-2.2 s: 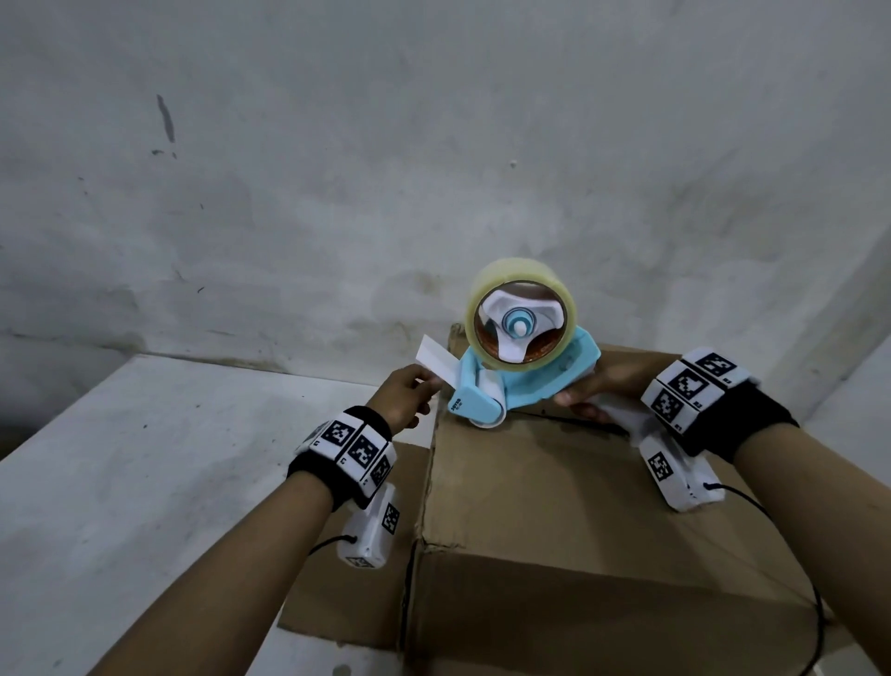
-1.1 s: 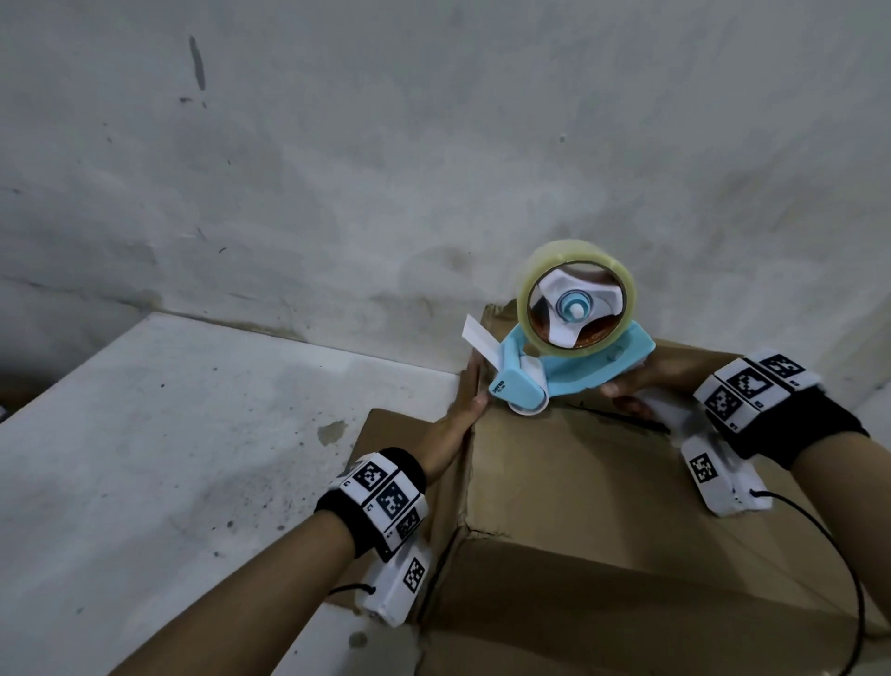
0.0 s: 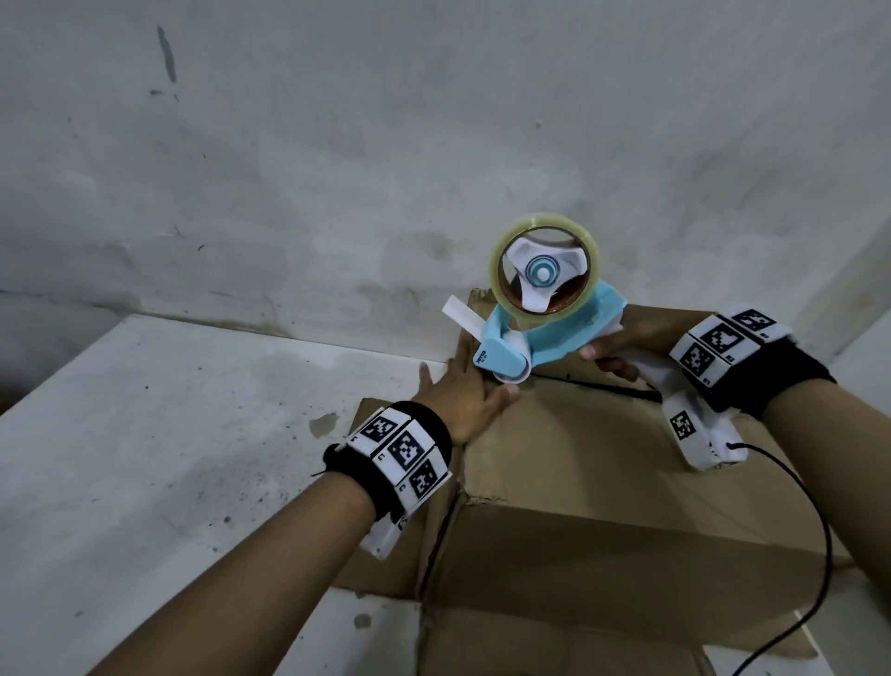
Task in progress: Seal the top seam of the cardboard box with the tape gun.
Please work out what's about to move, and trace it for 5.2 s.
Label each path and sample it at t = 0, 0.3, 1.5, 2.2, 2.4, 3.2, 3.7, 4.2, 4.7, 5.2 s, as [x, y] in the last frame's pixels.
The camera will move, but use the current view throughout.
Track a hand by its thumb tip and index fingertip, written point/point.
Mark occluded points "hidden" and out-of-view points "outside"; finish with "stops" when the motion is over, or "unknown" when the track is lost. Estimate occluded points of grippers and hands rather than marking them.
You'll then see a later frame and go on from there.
blue and white tape gun with clear tape roll: [546, 305] [552, 310] [771, 366] [783, 353] [779, 354] [735, 363] [770, 342] [759, 359] [844, 345] [820, 391]
left hand: [508, 387]/[497, 335] [507, 386]/[499, 341] [505, 380]/[513, 341] [613, 430]/[569, 384] [677, 434]/[610, 381] [682, 429]/[649, 399] [505, 329]/[457, 322] [481, 353]/[481, 365] [473, 358]/[469, 368] [514, 346]/[485, 317]
right hand: [580, 372]/[587, 359] [587, 364]/[593, 352] [789, 431]/[797, 407] [780, 421]/[792, 401] [779, 422]/[789, 400] [771, 416]/[746, 413] [803, 394]/[782, 392] [792, 405]/[781, 399] [882, 407]/[864, 398] [811, 438]/[837, 429]

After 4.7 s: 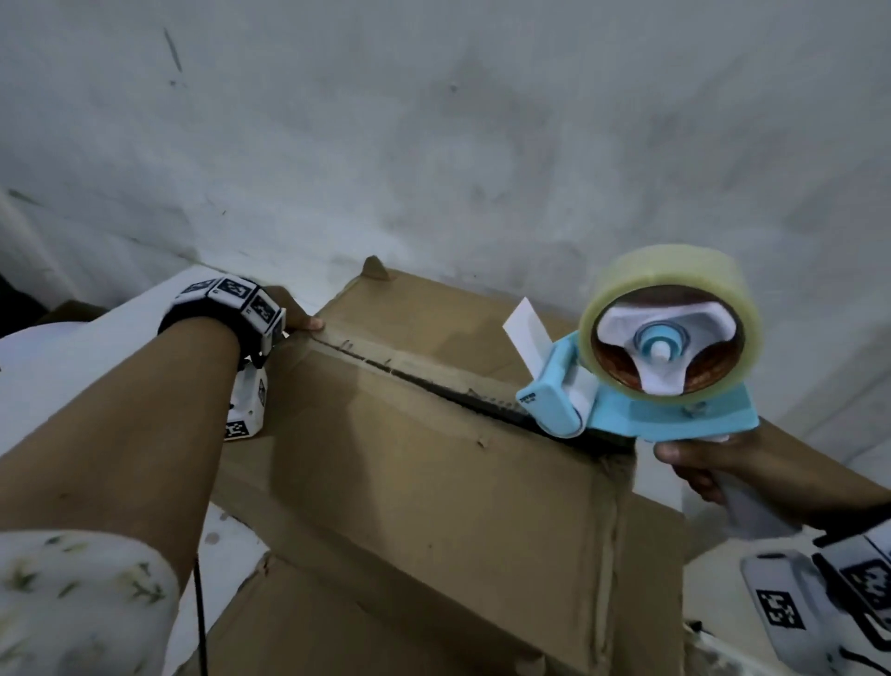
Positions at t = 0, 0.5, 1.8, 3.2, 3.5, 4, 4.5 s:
blue and white tape gun with clear tape roll: [651, 382] [681, 449] [682, 441] [822, 476] [806, 483] [739, 491] [713, 503]
left hand: [318, 330]/[298, 336] [340, 323]/[331, 290] [546, 460]/[547, 407] [609, 509]/[586, 432] [668, 506]/[640, 435] [623, 482]/[611, 429] [621, 487]/[603, 430]
right hand: [647, 478]/[676, 465] [651, 508]/[684, 506] [648, 499]/[685, 514] [795, 550]/[841, 570] [772, 557]/[820, 574] [737, 563]/[789, 569] [733, 589]/[706, 533]

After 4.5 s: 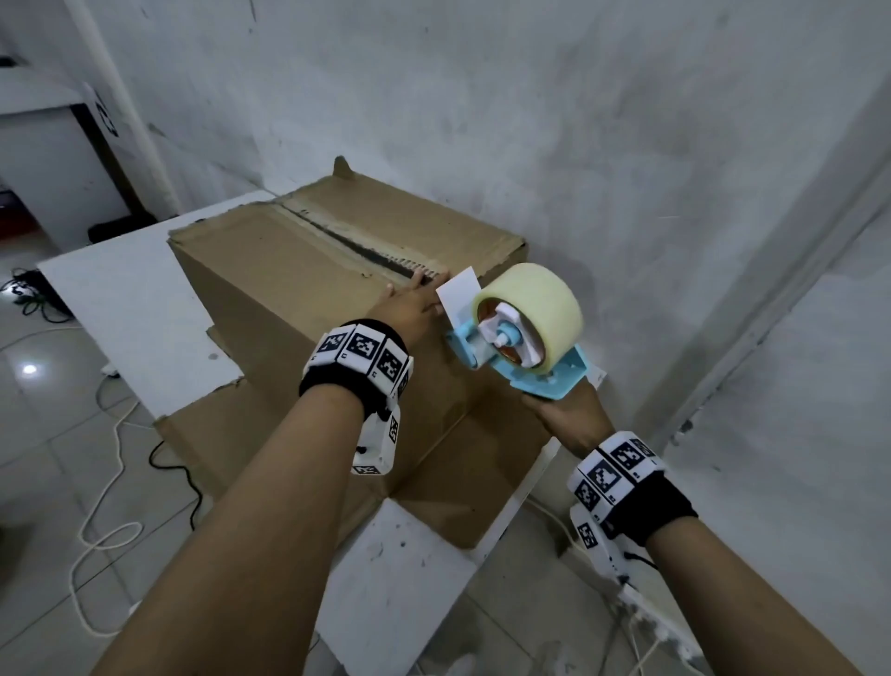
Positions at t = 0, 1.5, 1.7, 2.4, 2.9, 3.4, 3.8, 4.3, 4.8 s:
blue and white tape gun with clear tape roll: [519, 342] [562, 361] [561, 362] [546, 362] [536, 342] [530, 348] [488, 274] [481, 247] [480, 255]
left hand: [441, 307]/[450, 276] [461, 365]/[461, 311] [484, 346]/[477, 290] [463, 367]/[469, 317] [449, 288]/[434, 254] [448, 304]/[411, 268] [429, 322]/[418, 286] [376, 255]/[399, 238] [396, 296]/[407, 278]
right hand: [509, 397]/[518, 371] [539, 406]/[549, 406] [540, 400]/[547, 402] [533, 409]/[543, 396] [509, 390]/[524, 397] [507, 396]/[525, 402] [461, 336]/[480, 338] [451, 293]/[467, 300] [453, 298]/[467, 299]

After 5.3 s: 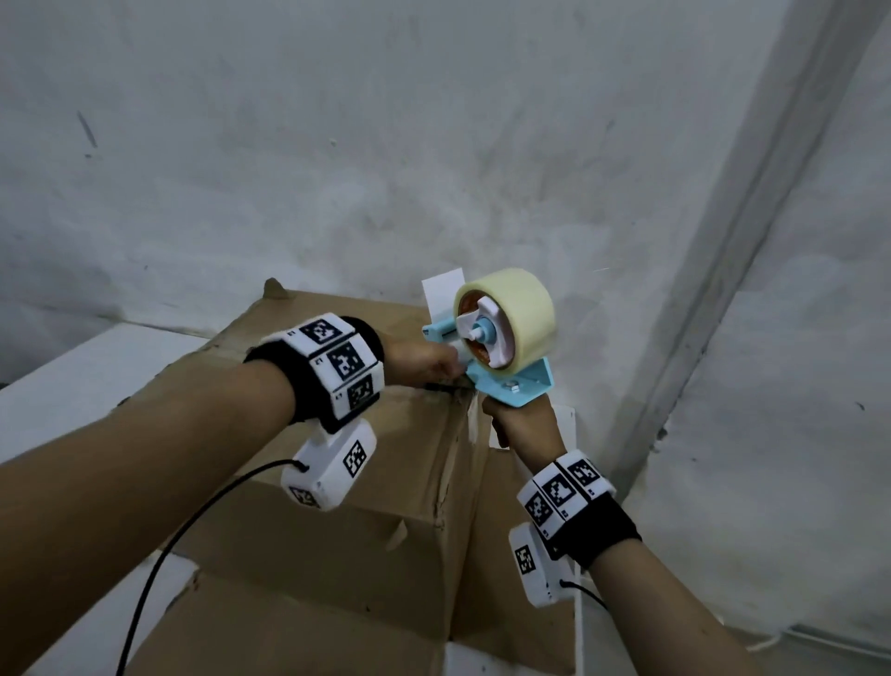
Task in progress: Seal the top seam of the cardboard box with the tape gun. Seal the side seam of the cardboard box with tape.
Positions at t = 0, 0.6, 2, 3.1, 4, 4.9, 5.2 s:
blue and white tape gun with clear tape roll: [497, 346] [543, 372] [521, 374] outside outside outside outside
left hand: [468, 393]/[481, 379] [444, 397]/[449, 362] [287, 378]/[270, 355] outside outside/[303, 619] outside outside
right hand: [485, 404]/[496, 405] [498, 403]/[511, 416] [502, 413]/[529, 410] outside outside outside outside

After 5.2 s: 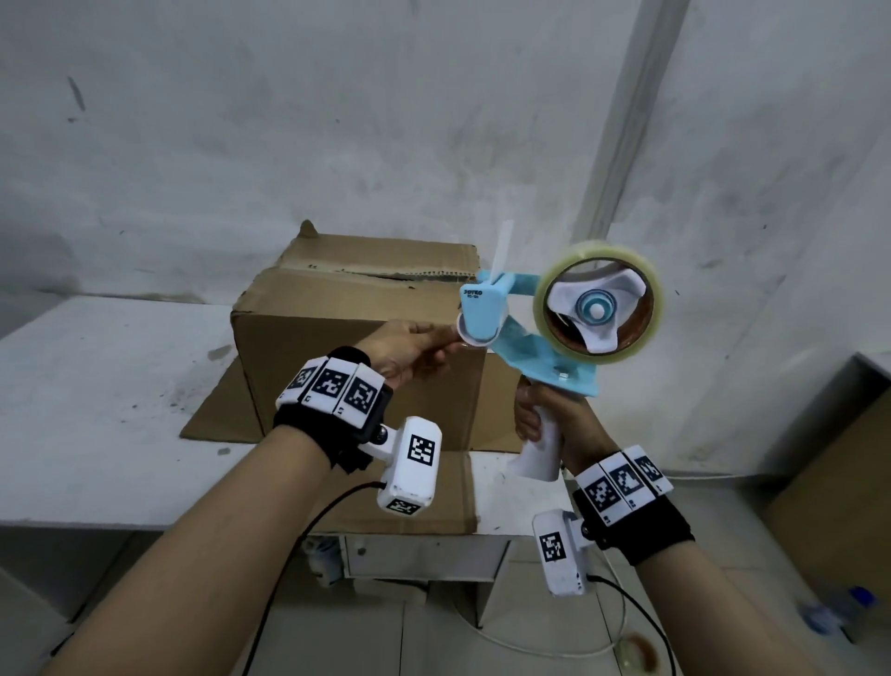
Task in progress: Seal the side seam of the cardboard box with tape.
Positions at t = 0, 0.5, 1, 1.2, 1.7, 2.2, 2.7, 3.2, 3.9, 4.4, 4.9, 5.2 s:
blue and white tape gun with clear tape roll: [565, 329] [567, 336] [570, 316] [578, 277] [541, 210] [508, 215] [498, 220] [503, 227] [499, 217] [514, 265] [522, 269] [514, 264]
left hand: [454, 329]/[457, 337] [421, 279]/[412, 292] [489, 229]/[492, 240] [494, 207]/[494, 210] [481, 199]/[486, 204] [468, 227]/[468, 234] [455, 249]/[463, 241] [464, 238]/[466, 244] [445, 254]/[465, 251] [472, 253]/[477, 244] [475, 276]/[483, 277] [485, 284]/[488, 290]
right hand: [514, 396]/[530, 402] [528, 405]/[549, 413] [518, 365]/[536, 374] [521, 320]/[531, 326] [504, 255]/[503, 261] [484, 246]/[482, 254] [479, 255]/[477, 258] [482, 261]/[481, 267] [485, 254]/[485, 258] [491, 310]/[484, 308] [495, 312]/[487, 318] [492, 312]/[483, 320]

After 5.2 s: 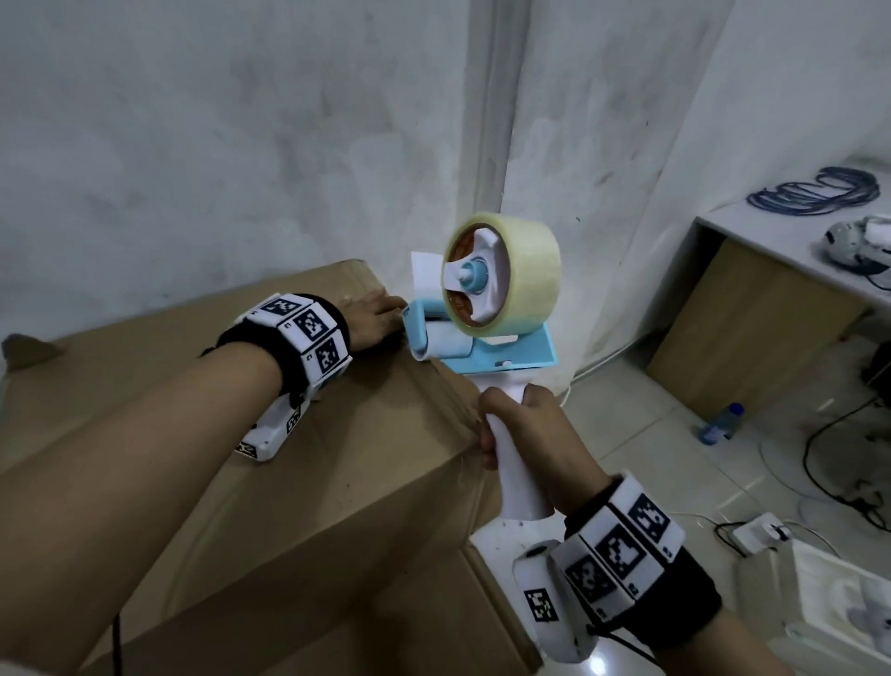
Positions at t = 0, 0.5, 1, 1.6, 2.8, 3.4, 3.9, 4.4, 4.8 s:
blue and white tape gun with clear tape roll: [490, 315] [595, 392] [608, 443] [643, 520] [659, 453] [562, 332] [563, 330] [534, 335] [551, 310]
left hand: [417, 326]/[412, 321] [407, 330]/[417, 320] [477, 501]/[470, 409] [475, 467]/[483, 408] [499, 460]/[490, 408] [525, 457]/[496, 436] [490, 440]/[481, 411] [480, 422]/[455, 372] [484, 416]/[455, 382]
right hand: [483, 405]/[489, 440] [577, 504]/[605, 560] [571, 540]/[587, 592] [632, 633]/outside [623, 527]/[630, 560] [525, 403]/[538, 422] [548, 402]/[559, 416] [534, 414]/[537, 412] [550, 396]/[553, 391]

